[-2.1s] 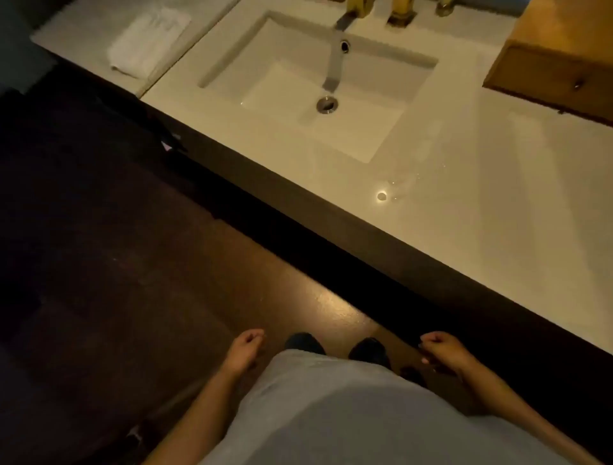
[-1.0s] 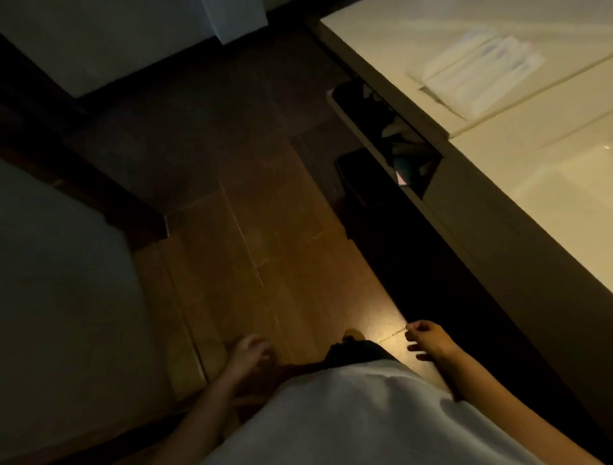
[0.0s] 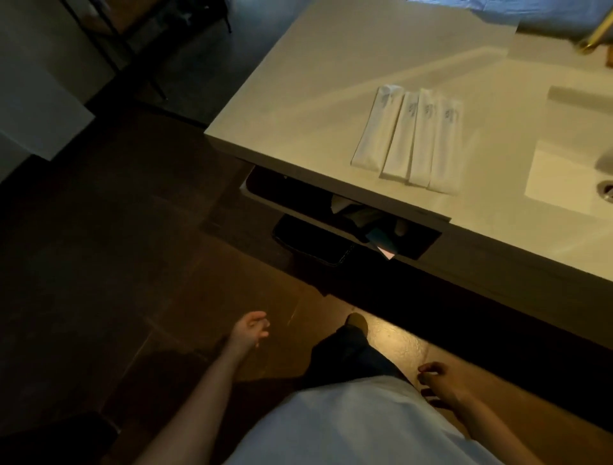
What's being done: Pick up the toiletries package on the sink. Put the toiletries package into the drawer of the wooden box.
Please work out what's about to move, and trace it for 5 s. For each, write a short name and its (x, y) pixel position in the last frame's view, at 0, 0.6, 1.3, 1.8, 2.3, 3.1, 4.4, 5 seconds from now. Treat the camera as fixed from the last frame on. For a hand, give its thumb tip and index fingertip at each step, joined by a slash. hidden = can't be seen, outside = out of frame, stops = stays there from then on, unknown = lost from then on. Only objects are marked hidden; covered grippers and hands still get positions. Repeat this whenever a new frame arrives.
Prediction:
white toiletries packet: (377, 128) (377, 128) (377, 129) (400, 122) (403, 134) (402, 138) (489, 339) (575, 437)
white toiletries packet: (400, 136) (400, 136) (402, 140) (407, 145) (404, 150) (404, 153) (501, 353) (569, 437)
white toiletries packet: (422, 138) (422, 138) (424, 136) (428, 147) (419, 150) (418, 159) outside outside
white toiletries packet: (446, 146) (446, 146) (446, 137) (444, 150) (423, 162) (422, 169) outside outside
left hand: (262, 322)/(265, 318) (306, 268)/(306, 269) (372, 128)/(354, 137) (391, 124)/(394, 130) (405, 143)/(397, 136) (401, 148)/(402, 142) (469, 339)/(478, 338) (556, 437)/(555, 428)
right hand: (420, 376)/(419, 372) (403, 273)/(402, 267) (411, 152)/(441, 142) (440, 143)/(442, 141) (424, 143)/(434, 147) (421, 142)/(440, 144) outside outside

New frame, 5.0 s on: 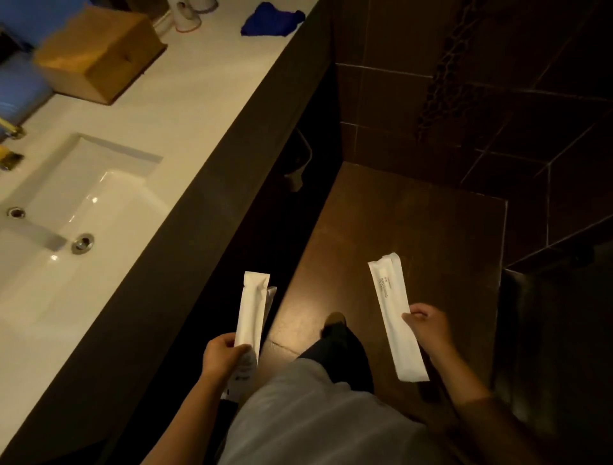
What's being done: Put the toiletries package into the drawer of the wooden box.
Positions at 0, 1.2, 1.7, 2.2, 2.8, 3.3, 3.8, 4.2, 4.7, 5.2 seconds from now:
white toiletries packet: (249, 331) (314, 198) (295, 102) (218, 18) (219, 12) (213, 29) (209, 23) (215, 27) stops
white toiletries packet: (261, 321) (323, 175) (302, 76) outside outside (215, 5) (212, 0) (216, 6) hidden hidden
white toiletries packet: (397, 318) (396, 141) (366, 118) (281, 30) (245, 25) (229, 33) stops
white toiletries packet: (403, 314) (398, 138) (369, 117) (285, 28) (248, 23) (233, 31) (235, 27) (245, 34) stops
left hand: (247, 349)/(245, 343) (327, 196)/(317, 197) (294, 99)/(294, 92) (223, 3)/outside outside outside/(206, 2) (228, 32)/(213, 10) (230, 34)/(219, 15) (97, 9)/(72, 2) (93, 46)/(75, 39)
right hand: (402, 316)/(403, 314) (402, 121)/(400, 123) (368, 98)/(368, 99) (279, 2)/outside outside (231, 8)/(228, 13) (224, 21)/outside (229, 32)/(212, 10) (155, 12)/(160, 22) (126, 58)/(133, 75)

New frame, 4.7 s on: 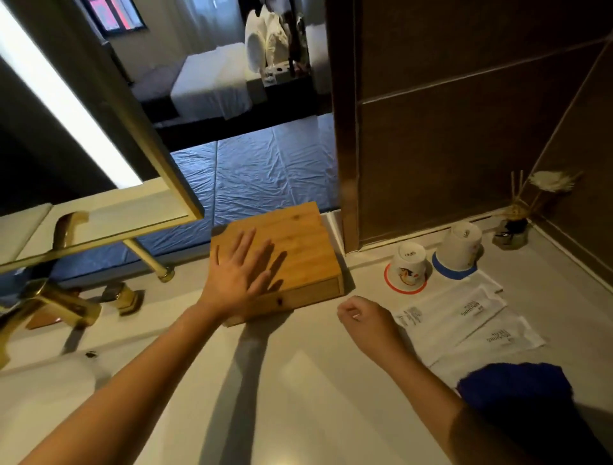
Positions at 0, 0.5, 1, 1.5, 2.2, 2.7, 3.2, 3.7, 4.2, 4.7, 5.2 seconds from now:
white toiletries packet: (458, 324) (458, 324) (458, 324) (458, 324) (458, 324) (451, 332) (281, 337) (288, 321) (285, 312) (281, 298) (274, 302)
wooden box drawer: (280, 302) (278, 301) (281, 313) (285, 355) stops
left hand: (271, 270)/(266, 235) (257, 273)/(256, 247) stops
right hand: (337, 307)/(337, 311) (278, 301)/(274, 314) (281, 319)/(273, 329) (294, 387)/(284, 399) (364, 372)/(361, 383) (432, 335)/(420, 324) (283, 341)/(277, 323) (285, 337)/(274, 324) (269, 341)/(276, 307) (270, 320)/(276, 295) (386, 321)/(379, 305)

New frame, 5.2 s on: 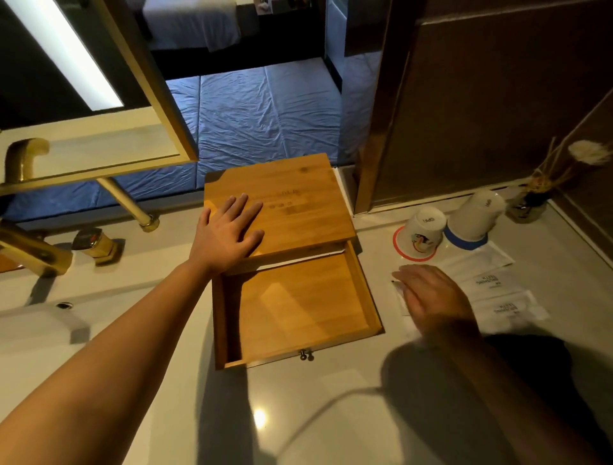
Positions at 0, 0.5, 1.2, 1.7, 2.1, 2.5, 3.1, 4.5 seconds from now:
white toiletries packet: (458, 270) (444, 281) (350, 228) (283, 243) (285, 291) (291, 302) (290, 280) (289, 274)
right hand: (401, 288)/(394, 272) (435, 286)/(425, 272) (356, 215)/(357, 198) (278, 229)/(266, 217) (264, 276)/(255, 272) (277, 328)/(267, 300) (272, 312)/(271, 276) (455, 302)/(455, 289)

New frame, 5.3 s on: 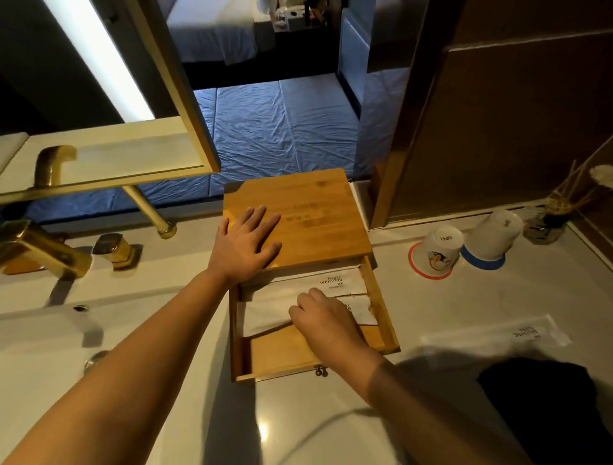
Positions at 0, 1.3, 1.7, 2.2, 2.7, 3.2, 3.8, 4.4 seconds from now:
white toiletries packet: (495, 342) (499, 344) (498, 341) (329, 318) (315, 341) (312, 345) (313, 339) (313, 339)
right hand: (308, 323)/(296, 311) (467, 355)/(456, 330) (466, 331)/(463, 325) (298, 341)/(292, 328) (271, 344)/(276, 328) (291, 355)/(297, 349) (316, 367)/(306, 384) (308, 366)/(303, 379)

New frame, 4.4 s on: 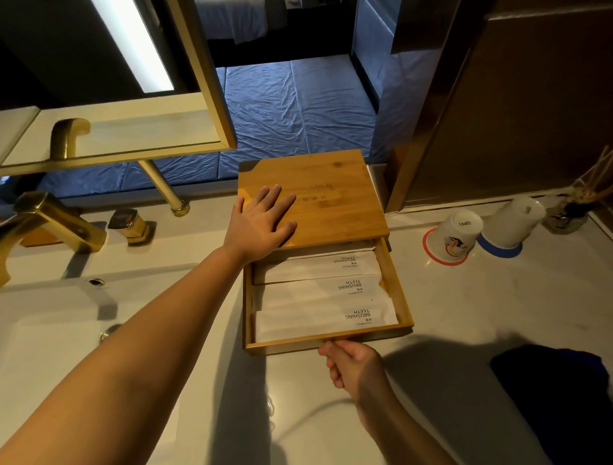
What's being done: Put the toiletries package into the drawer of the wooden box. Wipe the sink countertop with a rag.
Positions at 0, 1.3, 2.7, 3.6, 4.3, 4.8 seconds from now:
wooden box drawer: (326, 306) (320, 256) (315, 254) stops
blue rag: (557, 403) (557, 403) (504, 376) (378, 408) (348, 409) (341, 425)
left hand: (293, 219)/(293, 192) (292, 220)/(292, 193) (461, 450)/(438, 395) outside/(148, 432) outside/(98, 434) outside/(99, 435)
right hand: (321, 345)/(316, 356) (310, 255)/(304, 267) (554, 432)/(526, 386) outside/(368, 447) outside/(304, 445) outside/(307, 428)

